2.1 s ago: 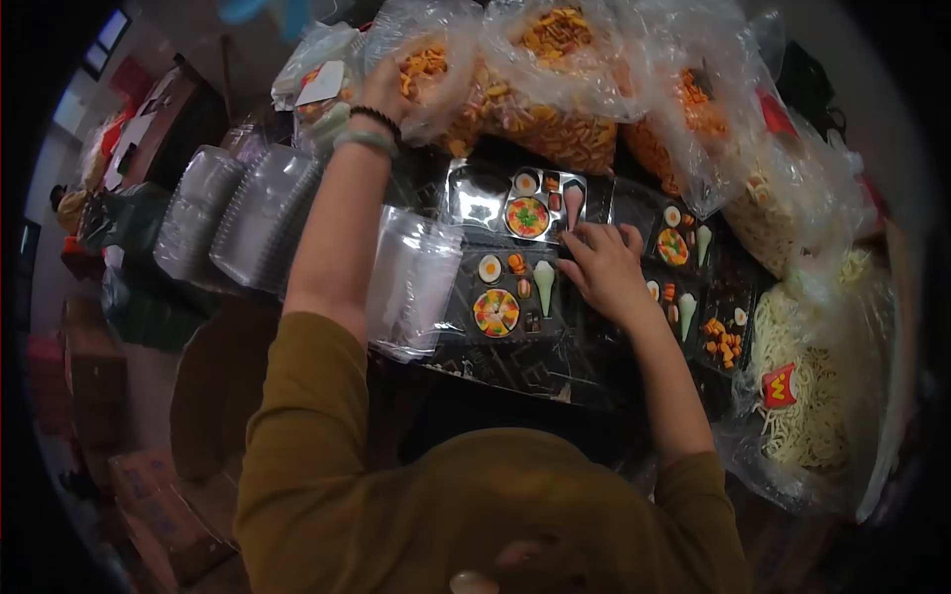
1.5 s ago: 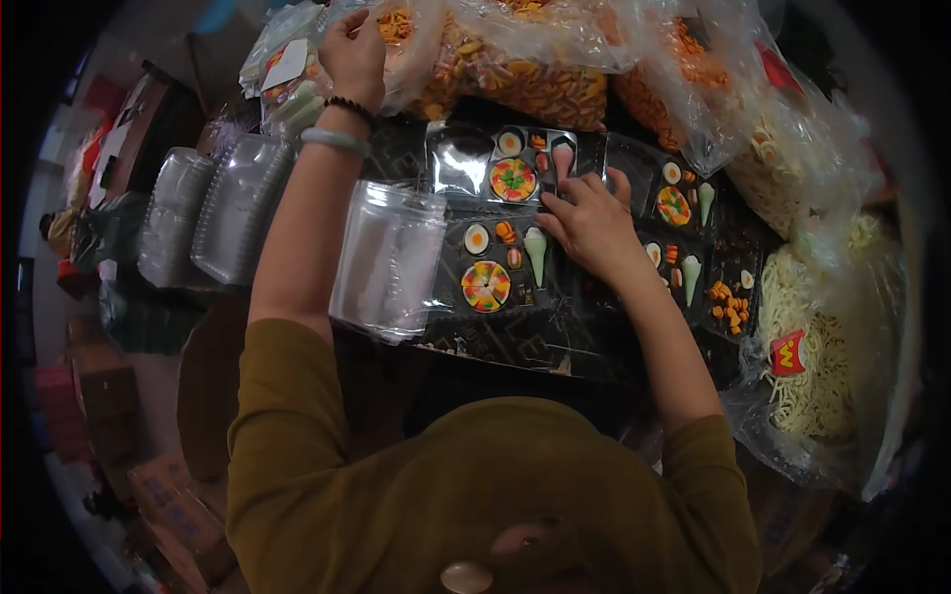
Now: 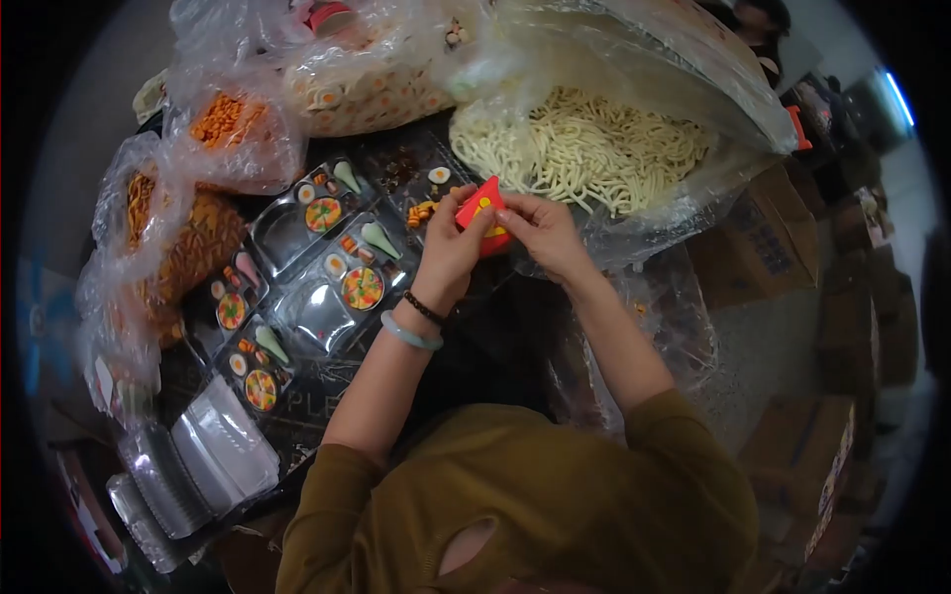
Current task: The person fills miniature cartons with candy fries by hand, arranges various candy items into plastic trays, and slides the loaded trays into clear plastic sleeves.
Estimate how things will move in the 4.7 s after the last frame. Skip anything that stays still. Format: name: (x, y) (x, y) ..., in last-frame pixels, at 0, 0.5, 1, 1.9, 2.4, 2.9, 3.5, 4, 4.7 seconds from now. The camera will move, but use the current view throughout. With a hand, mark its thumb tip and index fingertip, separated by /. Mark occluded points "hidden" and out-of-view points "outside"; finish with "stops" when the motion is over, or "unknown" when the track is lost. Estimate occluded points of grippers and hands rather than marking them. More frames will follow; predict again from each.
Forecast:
red miniature fry carton: (484, 215) (538, 181) (552, 161) (531, 164) (542, 167) (516, 178) (429, 233) (273, 271) (290, 237)
handful of pale candy fries: hidden hidden (568, 151) (561, 166) (543, 166) (523, 167) hidden hidden hidden
left hand: (494, 204)/(476, 185) (540, 179)/(526, 164) (546, 159)/(535, 148) (541, 147)/(528, 146) (553, 148)/(539, 150) (511, 141)/(518, 140) (442, 216)/(417, 212) (269, 282)/(272, 270) (298, 252)/(272, 226)
right hand: (499, 215)/(489, 199) (575, 149)/(582, 143) (576, 146)/(576, 149) (556, 163)/(549, 154) (555, 160)/(551, 147) (587, 149)/(582, 141) (459, 240)/(455, 231) (281, 263)/(282, 259) (286, 69)/(285, 62)

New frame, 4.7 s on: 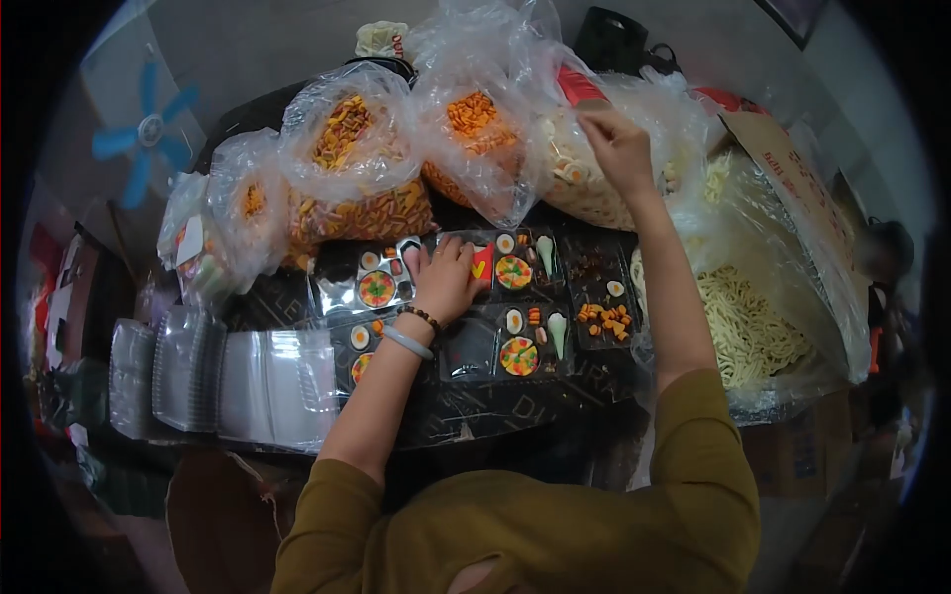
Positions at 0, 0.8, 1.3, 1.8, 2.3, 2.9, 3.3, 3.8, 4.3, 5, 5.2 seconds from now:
red miniature fry carton: (580, 89) (592, 98) (616, 330) (671, 354) (688, 348) (700, 336) (695, 332) (692, 330) (691, 329) (691, 336) (692, 339)
handful of pale candy fries: hidden hidden hidden hidden (742, 337) (714, 343) (714, 340) (713, 324) (706, 335) stops
left hand: (480, 282)/(471, 246) (516, 380)/(520, 334) (617, 327)/(601, 309) (672, 350)/(664, 335) (688, 342)/(677, 332) (702, 330)/(694, 317) (709, 323)/(694, 312) (703, 314)/(696, 315) (706, 320)/(689, 309) (705, 321)/(700, 320) (705, 326)/(702, 323)
right hand: (576, 137)/(575, 128) (625, 101)/(628, 100) (666, 324)/(661, 323) (713, 334)/(721, 334) (743, 320)/(741, 323) (707, 338)/(706, 334) (701, 338)/(697, 333) (720, 327)/(718, 317) (713, 339)/(714, 332) (728, 310)/(729, 302) (753, 302)/(767, 290)

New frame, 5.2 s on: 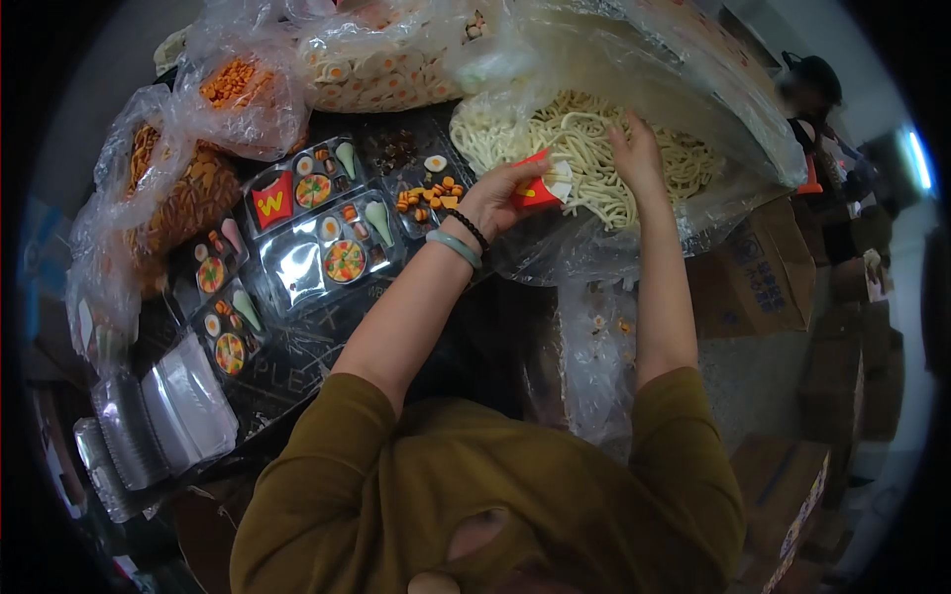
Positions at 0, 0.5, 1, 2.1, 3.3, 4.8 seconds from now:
red miniature fry carton: (536, 183) (513, 188) (492, 186) (258, 307) (185, 296) (185, 296)
red miniature fry carton: hidden hidden hidden hidden outside (433, 224)
handful of pale candy fries: (559, 175) (534, 187) hidden hidden hidden hidden
left hand: (546, 162)/(549, 161) (522, 169)/(520, 167) (507, 168)/(485, 164) (250, 292)/(250, 295) (272, 324)/(240, 278) (428, 219)/(421, 194)
right hand: (613, 121)/(629, 104) (579, 233)/(581, 223) (519, 193)/(520, 188) (275, 307)/(276, 306) (345, 1)/outside (606, 120)/(629, 94)

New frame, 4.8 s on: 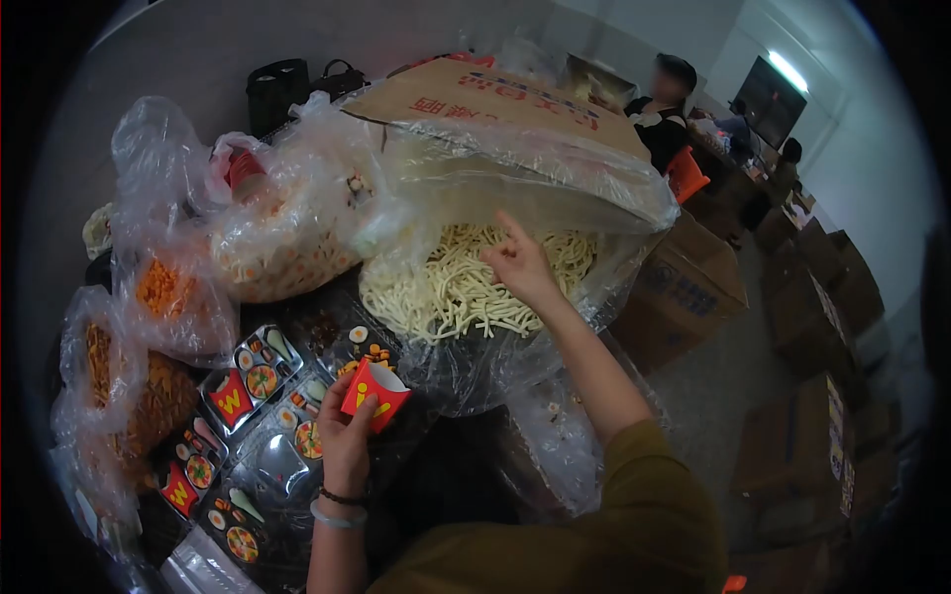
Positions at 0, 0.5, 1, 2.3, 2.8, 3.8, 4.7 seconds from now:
red miniature fry carton: (374, 398) (396, 416) (402, 416) (408, 416) (421, 405) (511, 252) (532, 286)
light blue printed packet: hidden hidden (535, 130) (515, 164) (504, 202) (524, 181) (565, 103)
left hand: (369, 396)/(356, 375) (395, 415)/(381, 391) (401, 417)/(388, 394) (406, 415)/(395, 395) (420, 404)/(409, 383) (503, 251)/(502, 223) (526, 288)/(526, 252)
right hand: (486, 254)/(499, 217) (454, 304)/(471, 274) (452, 309)/(460, 291) (543, 157)/(544, 133) (541, 187)/(524, 151) (557, 170)/(556, 162) (590, 119)/(589, 121)

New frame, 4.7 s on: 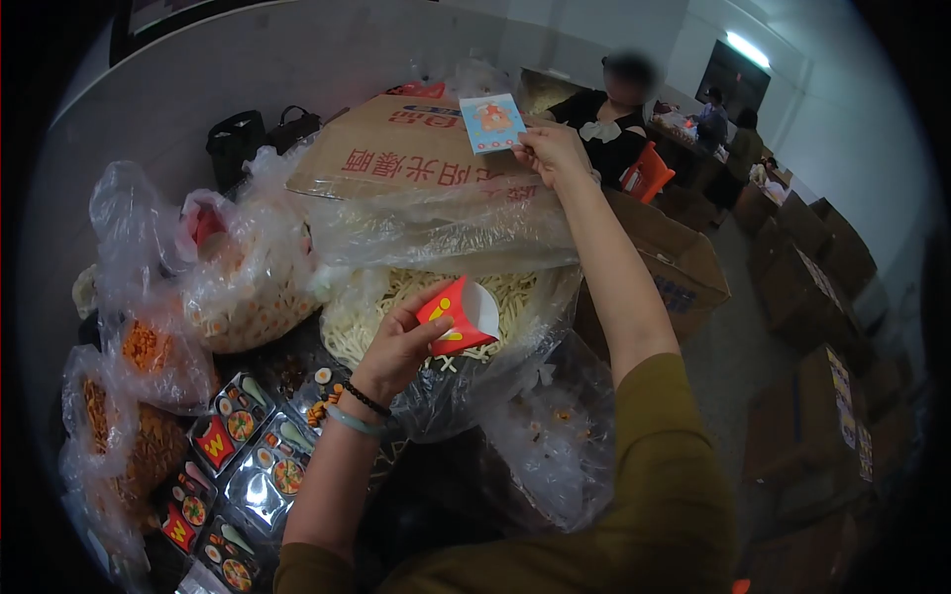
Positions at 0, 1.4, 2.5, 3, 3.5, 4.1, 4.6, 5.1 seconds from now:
red miniature fry carton: (458, 316) (379, 395) (398, 362) (396, 340) (382, 351) (366, 379) (349, 387) (305, 425)
handful of pale candy fries: hidden hidden (441, 305) (424, 340) (411, 349) (380, 365) hidden hidden
left hand: (447, 320)/(450, 283) (372, 391)/(366, 380) (392, 364)/(383, 355) (389, 329)/(384, 325) (381, 337)/(372, 334) (364, 366)/(356, 362) (354, 381)/(341, 375) (303, 410)/(296, 407)
right hand: (516, 134)/(516, 136) (466, 346)/(457, 311) (428, 293)/(430, 289) (406, 329)/(403, 330) (399, 337)/(393, 334) (451, 350)/(455, 342) (365, 385)/(362, 382) (316, 426)/(310, 412)

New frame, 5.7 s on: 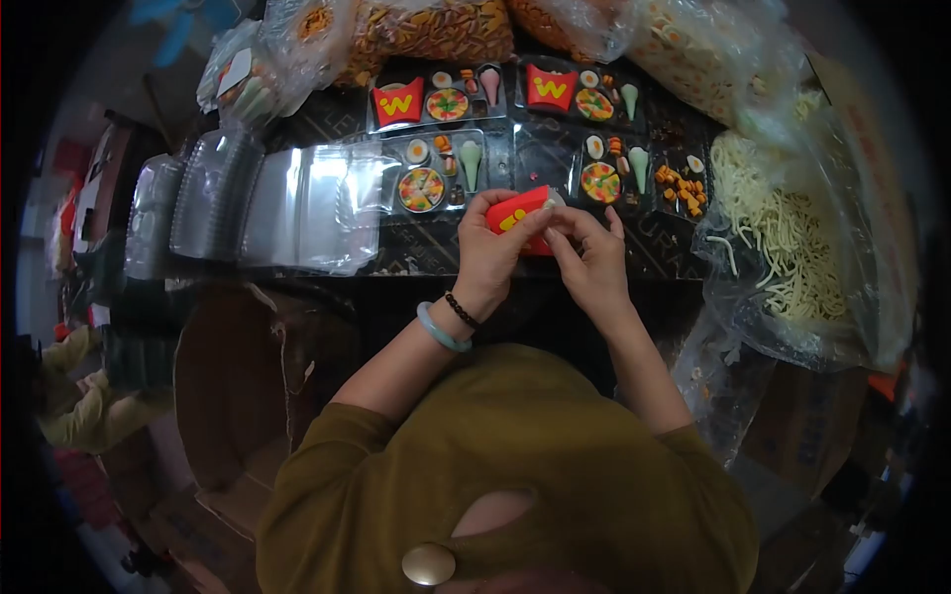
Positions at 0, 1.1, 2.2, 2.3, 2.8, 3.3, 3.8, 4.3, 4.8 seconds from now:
red miniature fry carton: (523, 218) (557, 165) stops
red miniature fry carton: hidden outside (737, 5) (717, 73) (715, 238) (737, 254) (757, 248) (756, 238) (780, 219)
handful of pale candy fries: hidden hidden hidden hidden hidden hidden (780, 252) (766, 253) (790, 218)
left hand: (542, 212)/(518, 195) (571, 186)/(558, 145) (598, 183)/(599, 136) (637, 140)/(613, 95) (705, 229)/(694, 213) (727, 246)/(719, 231) (746, 238)/(735, 227) (748, 230)/(738, 217) (769, 211)/(763, 196)
right hand: (552, 234)/(547, 225) (641, 81)/(646, 71) (752, 22)/(759, 20) (733, 85)/(733, 77) (776, 242)/(783, 234) (771, 247)/(776, 244) (790, 240)/(784, 237) (768, 248)/(774, 244) (786, 226)/(790, 227)

